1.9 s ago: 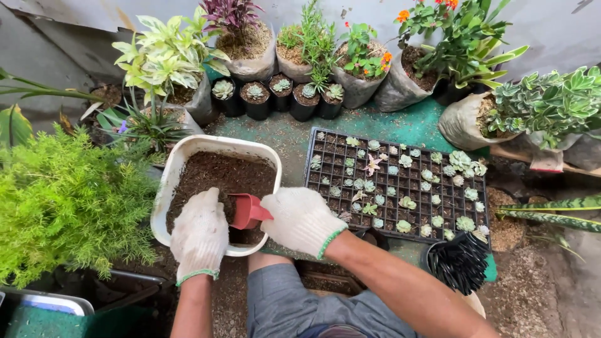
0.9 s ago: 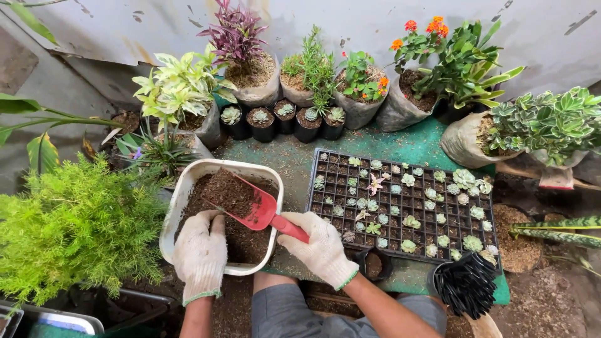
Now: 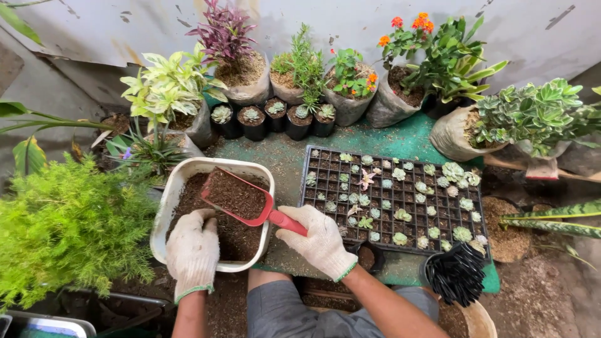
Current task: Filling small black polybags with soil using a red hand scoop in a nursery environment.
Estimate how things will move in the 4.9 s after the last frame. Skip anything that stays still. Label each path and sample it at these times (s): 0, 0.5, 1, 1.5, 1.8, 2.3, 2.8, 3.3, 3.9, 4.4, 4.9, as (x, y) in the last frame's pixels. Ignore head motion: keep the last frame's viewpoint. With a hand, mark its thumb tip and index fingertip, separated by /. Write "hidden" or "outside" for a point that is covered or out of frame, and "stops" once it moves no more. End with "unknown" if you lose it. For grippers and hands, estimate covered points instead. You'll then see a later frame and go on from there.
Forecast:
red hand scoop: (254, 206) (391, 232) (416, 272) (413, 268) (411, 270) (411, 269) (409, 266) (404, 266) (401, 227) (260, 225) (254, 231)
small black polybag: (368, 257) (368, 257) (368, 262) (367, 262) (368, 260) (366, 262) (366, 270) (369, 271) (371, 260) hidden hidden
left hand: (211, 222)/(214, 213) (267, 226)/(258, 210) (355, 279)/(361, 266) (362, 276)/(363, 267) (365, 272)/(364, 261) (361, 268)/(362, 262) (363, 267)/(361, 252) (362, 269)/(361, 253) (359, 269)/(358, 248) (207, 223)/(203, 209) (208, 219)/(205, 211)
right hand: (278, 231)/(279, 211) (419, 266)/(416, 242) (449, 301)/(443, 277) (448, 293)/(440, 268) (449, 292)/(438, 269) (447, 289)/(434, 265) (442, 283)/(433, 259) (437, 287)/(432, 265) (445, 270)/(437, 230) (288, 233)/(283, 222) (231, 229)/(238, 229)

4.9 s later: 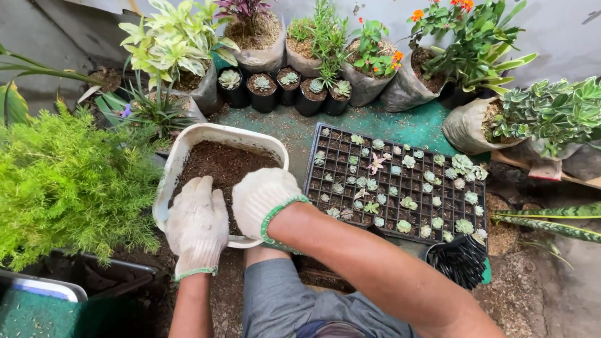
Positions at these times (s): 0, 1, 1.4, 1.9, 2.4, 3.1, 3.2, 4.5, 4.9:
red hand scoop: (270, 205) (255, 213) (251, 206) (255, 197) (259, 191) (262, 185) (264, 185) (427, 240) (429, 250)
left hand: (216, 189)/(211, 180) (221, 195)/(218, 187) (220, 194)/(212, 178) (198, 184)/(179, 162) (215, 194)/(213, 202) (218, 195)/(222, 184) (219, 196)/(224, 187) (327, 225)/(320, 203) (365, 262)/(369, 250)
right hand: (243, 201)/(250, 202) (265, 218)/(282, 224) (270, 225)/(275, 219) (281, 230)/(278, 201) (285, 223)/(283, 195) (287, 219)/(287, 189) (288, 218)/(288, 190) (469, 271)/(452, 243) (472, 271)/(453, 246)

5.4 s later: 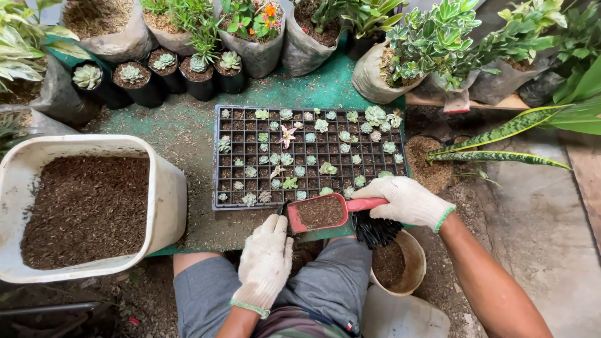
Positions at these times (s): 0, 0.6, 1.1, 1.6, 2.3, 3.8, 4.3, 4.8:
red hand scoop: (333, 210) (330, 210) (323, 214) (281, 174) hidden (115, 206) (122, 192) (123, 190)
left hand: (289, 239)/(286, 224) (290, 238)/(286, 224) (289, 239)/(286, 226) (241, 230)/(236, 208) (68, 210)/(58, 192) (71, 206)/(49, 178) (46, 211)/(23, 190) (74, 211)/(81, 200)
right hand: (373, 216)/(350, 196) (371, 212)/(350, 194) (369, 220)/(353, 199) (327, 203)/(313, 168) (127, 209)/(135, 204) (154, 232)/(149, 204) (166, 223)/(164, 190) (168, 220)/(166, 187)

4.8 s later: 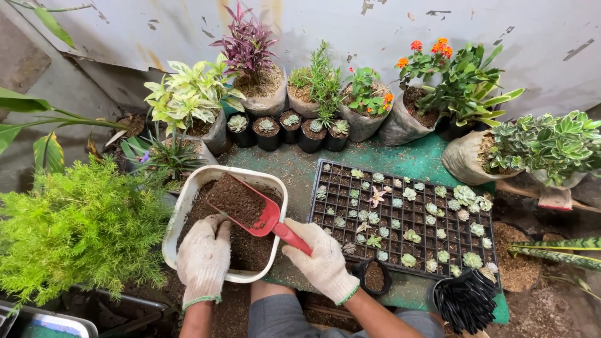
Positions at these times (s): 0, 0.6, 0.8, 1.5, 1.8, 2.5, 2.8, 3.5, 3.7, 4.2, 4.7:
red hand scoop: (260, 215) (260, 213) (265, 209) (271, 210) (359, 235) (420, 292) (415, 288) (408, 285) (408, 286) (403, 284) (398, 285)
left hand: (226, 223)/(226, 216) (225, 220)/(224, 215) (220, 230)/(226, 215) (230, 223)/(232, 218) (228, 221)/(221, 207) (368, 272)/(354, 258) (366, 275)/(358, 260) (366, 267)/(365, 260) (366, 268)/(364, 260) (363, 268)/(360, 262) (361, 267)/(358, 261)
right hand: (287, 248)/(288, 220) (289, 245)/(288, 218) (292, 242)/(293, 216) (301, 242)/(303, 215) (397, 269)/(392, 240) (475, 321)/(454, 291) (467, 312)/(448, 287) (456, 307)/(437, 280) (459, 307)/(439, 282) (443, 299)/(439, 292) (447, 303)/(435, 296)

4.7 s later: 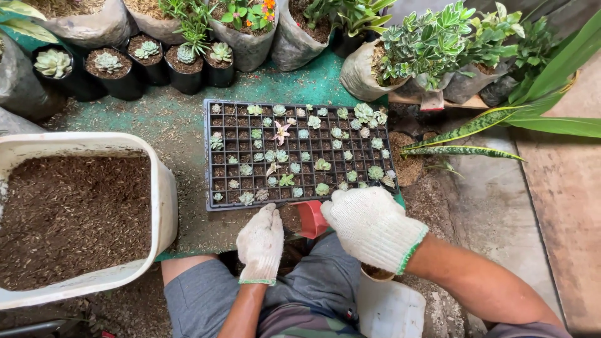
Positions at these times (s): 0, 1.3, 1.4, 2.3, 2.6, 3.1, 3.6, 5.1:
red hand scoop: (312, 219) (127, 213) (132, 214) stops
left hand: (274, 212)/(271, 206) (267, 210)/(266, 203) (268, 209)/(267, 203) (279, 210)/(278, 206) (282, 209)/(281, 205) (284, 204)/(284, 201) (283, 206)/(283, 202) (285, 216)/(283, 212)
right hand: (355, 226)/(344, 222) (145, 221)/(144, 170) (228, 166)/(230, 138) (304, 215)/(304, 209) (288, 210)/(287, 201) (287, 212)/(288, 204) (288, 209)/(289, 201) (296, 211)/(289, 207)

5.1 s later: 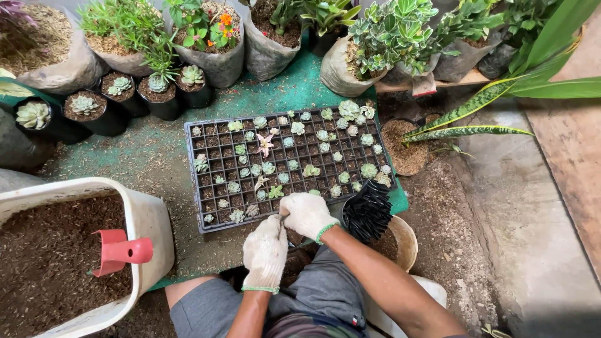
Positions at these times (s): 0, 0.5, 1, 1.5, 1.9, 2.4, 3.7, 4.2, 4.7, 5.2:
right hand: (292, 221)/(285, 217) (294, 219)/(292, 218) (303, 224)/(302, 222) (288, 223)/(291, 216) (288, 218)/(290, 211) (292, 220)/(292, 218) (290, 218)/(292, 214) (290, 221)/(291, 210) (292, 216)/(294, 209) (298, 216)/(305, 222)

